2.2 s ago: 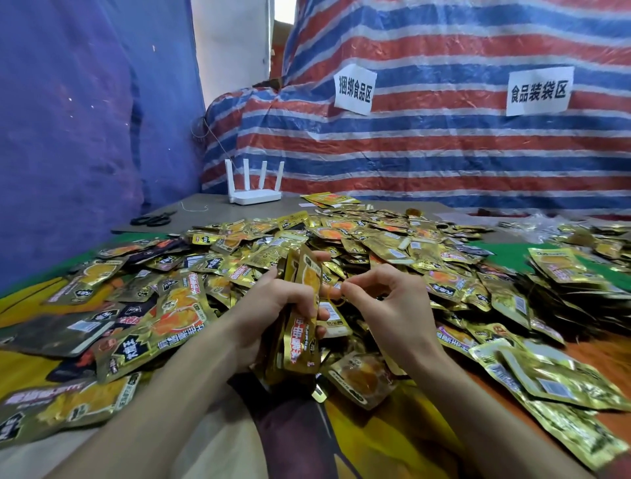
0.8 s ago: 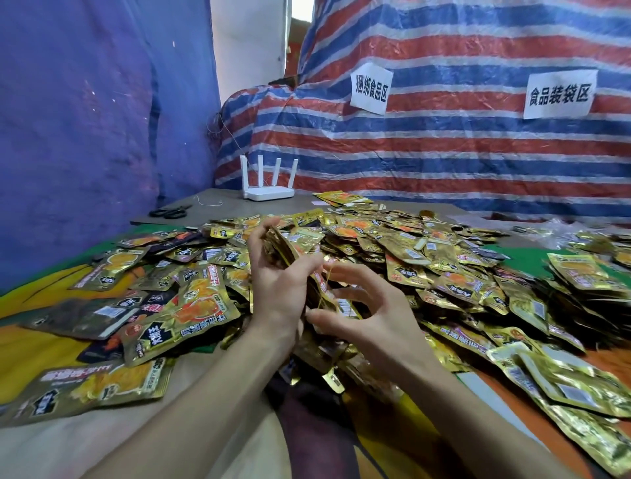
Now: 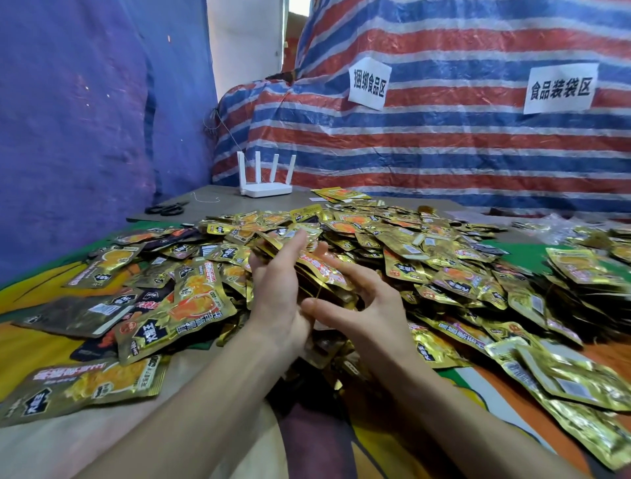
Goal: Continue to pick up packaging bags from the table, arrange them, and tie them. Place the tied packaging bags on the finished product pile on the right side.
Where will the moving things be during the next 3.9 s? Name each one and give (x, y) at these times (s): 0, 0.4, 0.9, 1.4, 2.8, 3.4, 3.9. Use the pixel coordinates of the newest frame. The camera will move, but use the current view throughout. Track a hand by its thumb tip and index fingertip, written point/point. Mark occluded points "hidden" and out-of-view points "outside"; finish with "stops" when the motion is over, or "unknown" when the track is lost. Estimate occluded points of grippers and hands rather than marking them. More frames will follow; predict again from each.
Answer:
stack of gold snack packets: (308, 269) (316, 267) (308, 267) (391, 262) (581, 269) stops
left hand: (309, 229)/(311, 242) (320, 235)/(328, 253) (321, 236)/(308, 247) (461, 252)/(398, 224) (415, 316)/(406, 289) (412, 399)/(405, 322) (388, 333)/(409, 316)
right hand: (301, 312)/(316, 258) (310, 313)/(324, 264) (321, 309)/(339, 276) (397, 309)/(403, 291) (487, 277)/(510, 258) (517, 408)/(539, 368) (521, 351)/(532, 358)

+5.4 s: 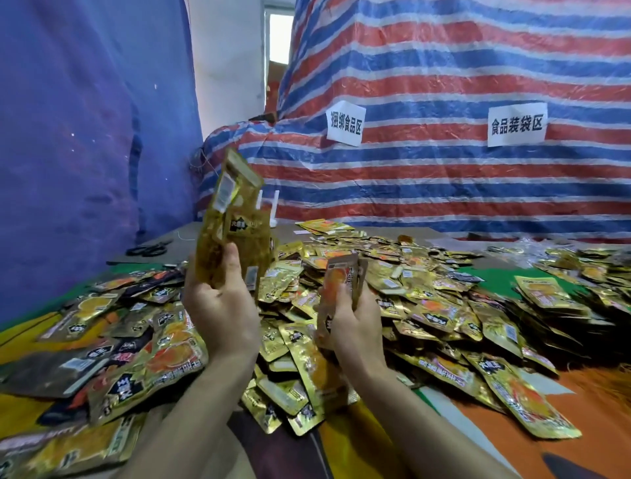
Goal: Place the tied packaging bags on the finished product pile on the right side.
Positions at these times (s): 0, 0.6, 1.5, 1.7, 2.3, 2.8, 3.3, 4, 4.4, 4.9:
stack of gold snack packets: (233, 232) (307, 272) (342, 293) (349, 295) (317, 328) (266, 282) (307, 308) (297, 294) (395, 340) (442, 376)
left hand: (225, 243)/(230, 241) (297, 272)/(305, 279) (318, 313)/(321, 298) (296, 287)/(324, 304) (326, 332)/(335, 312) (290, 272)/(286, 263) (347, 311)/(320, 265) (327, 309)/(333, 295) (429, 345)/(409, 280) (471, 344)/(464, 304)
right hand: (342, 277)/(329, 274) (359, 270)/(350, 266) (352, 282)/(354, 274) (352, 284)/(355, 273) (326, 312)/(315, 284) (349, 276)/(310, 297) (315, 310)/(292, 313) (333, 304)/(322, 306) (477, 352)/(451, 345) (624, 397)/(600, 393)

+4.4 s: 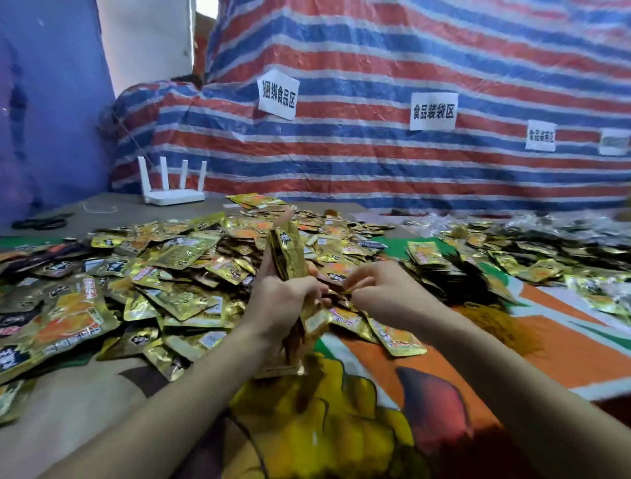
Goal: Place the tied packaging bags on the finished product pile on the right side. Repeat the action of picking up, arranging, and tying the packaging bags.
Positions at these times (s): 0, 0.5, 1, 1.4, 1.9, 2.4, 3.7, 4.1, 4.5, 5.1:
stack of gold snack packets: (293, 291) (327, 315) (322, 317) (313, 317) (316, 318) (296, 308) (179, 287) (139, 274) (129, 274) (167, 279)
yellow rubber band: hidden hidden hidden hidden (471, 305) (337, 281) (224, 281) (188, 293) (178, 294) (191, 283)
left hand: (319, 293)/(308, 241) (348, 288)/(342, 256) (338, 307)/(334, 253) (333, 310)/(332, 255) (339, 315)/(339, 252) (321, 307)/(317, 252) (205, 269)/(203, 254) (169, 241)/(142, 217) (158, 236)/(146, 215) (187, 249)/(200, 252)
right hand: (357, 296)/(340, 293) (462, 323)/(449, 323) (447, 289)/(444, 288) (481, 305)/(469, 308) (474, 298)/(475, 300) (339, 284)/(339, 285) (206, 303)/(223, 250) (161, 325)/(189, 269) (153, 337)/(183, 271) (185, 314)/(202, 271)

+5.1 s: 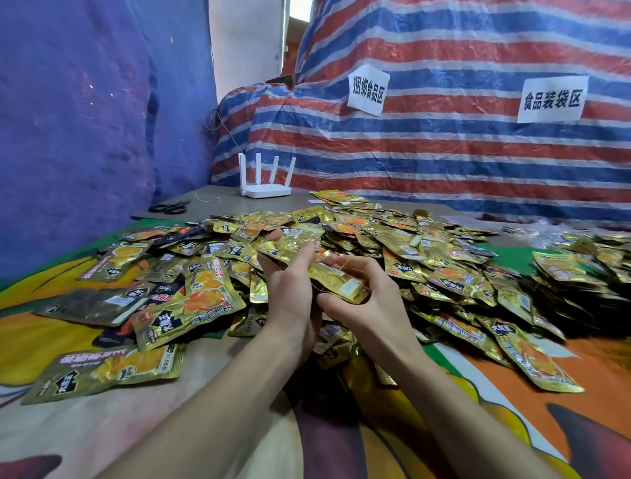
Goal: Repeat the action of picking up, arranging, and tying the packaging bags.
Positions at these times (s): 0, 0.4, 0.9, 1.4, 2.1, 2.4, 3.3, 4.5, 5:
stack of gold snack packets: (314, 269) (313, 269) (324, 276) (426, 280) (573, 240) (609, 249) (577, 271) stops
stack of gold snack packets: hidden hidden hidden hidden hidden hidden hidden (369, 241) (318, 202)
left hand: (314, 240)/(320, 244) (318, 241)/(335, 254) (338, 253)/(331, 248) (471, 240)/(436, 222) (549, 267)/(541, 241) (501, 255)/(502, 239) (358, 377)/(344, 308) (331, 219)/(335, 231) (281, 206)/(297, 208)
right hand: (318, 305)/(328, 263) (311, 303)/(334, 274) (320, 320)/(332, 255) (419, 291)/(415, 266) (558, 249)/(598, 229) (562, 265)/(580, 261) (401, 333)/(431, 292) (428, 278)/(425, 285) (403, 263)/(401, 250)

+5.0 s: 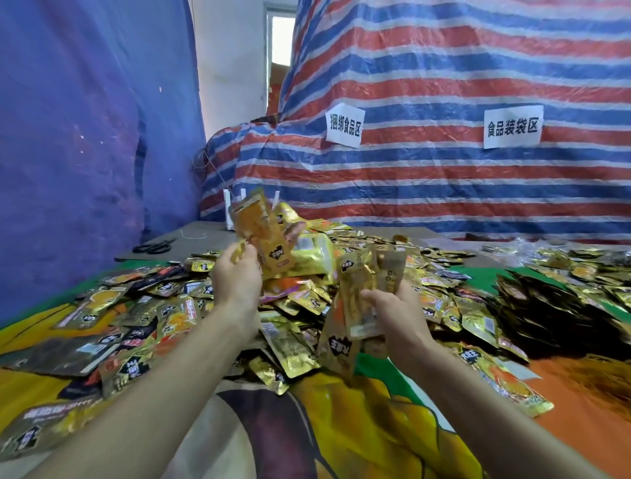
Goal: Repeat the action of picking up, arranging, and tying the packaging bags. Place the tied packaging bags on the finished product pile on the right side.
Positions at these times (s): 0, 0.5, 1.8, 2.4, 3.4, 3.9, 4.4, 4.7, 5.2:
stack of gold snack packets: (281, 242) (319, 281) (326, 295) (277, 268) (301, 305) (304, 302) (315, 295) (314, 296) (332, 299)
gold snack packet with barcode: hidden hidden (339, 383) (347, 370) (356, 421) stops
left hand: (246, 247)/(259, 249) (288, 288)/(282, 279) (345, 311)/(341, 296) (294, 274)/(288, 269) (310, 283)/(331, 276) (324, 283)/(315, 273) (353, 296)/(312, 249) (352, 294)/(314, 253) (348, 301)/(344, 247)
right hand: (365, 294)/(363, 282) (348, 277)/(359, 266) (354, 272)/(340, 278) (321, 341)/(323, 280) (318, 303)/(314, 288) (319, 304)/(302, 312) (323, 290)/(308, 302) (325, 296)/(315, 316) (354, 300)/(351, 285)

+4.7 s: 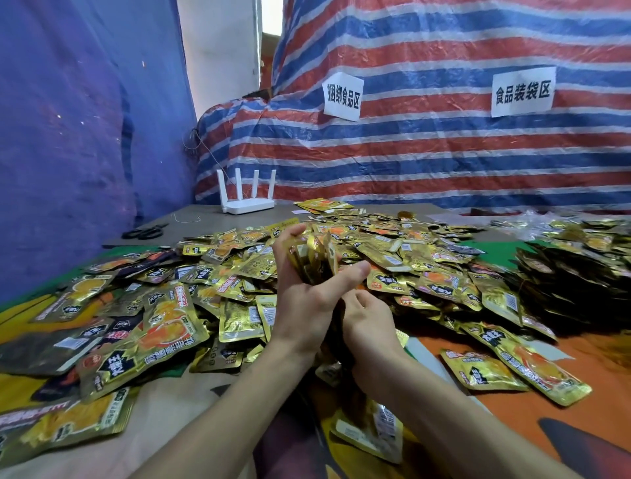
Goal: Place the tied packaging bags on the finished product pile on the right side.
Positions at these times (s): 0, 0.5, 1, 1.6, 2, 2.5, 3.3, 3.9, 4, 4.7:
stack of gold snack packets: (317, 277) (340, 280) (454, 298) (452, 294) (440, 291) (428, 295) (430, 308) (441, 304) (435, 301) (320, 322)
yellow rubber band: hidden hidden hidden hidden hidden hidden hidden outside outside (353, 272)
left hand: (363, 273)/(316, 228) (358, 281)/(352, 217) (471, 321)/(501, 242) (474, 322)/(504, 243) (462, 317)/(490, 243) (446, 319)/(471, 244) (453, 329)/(477, 249) (466, 323)/(490, 240) (461, 320)/(478, 235) (344, 301)/(353, 291)
right hand: (331, 276)/(320, 299) (364, 279)/(360, 262) outside/(619, 358) outside/(624, 352) outside outside outside outside (630, 294)/outside (358, 265)/(356, 271)

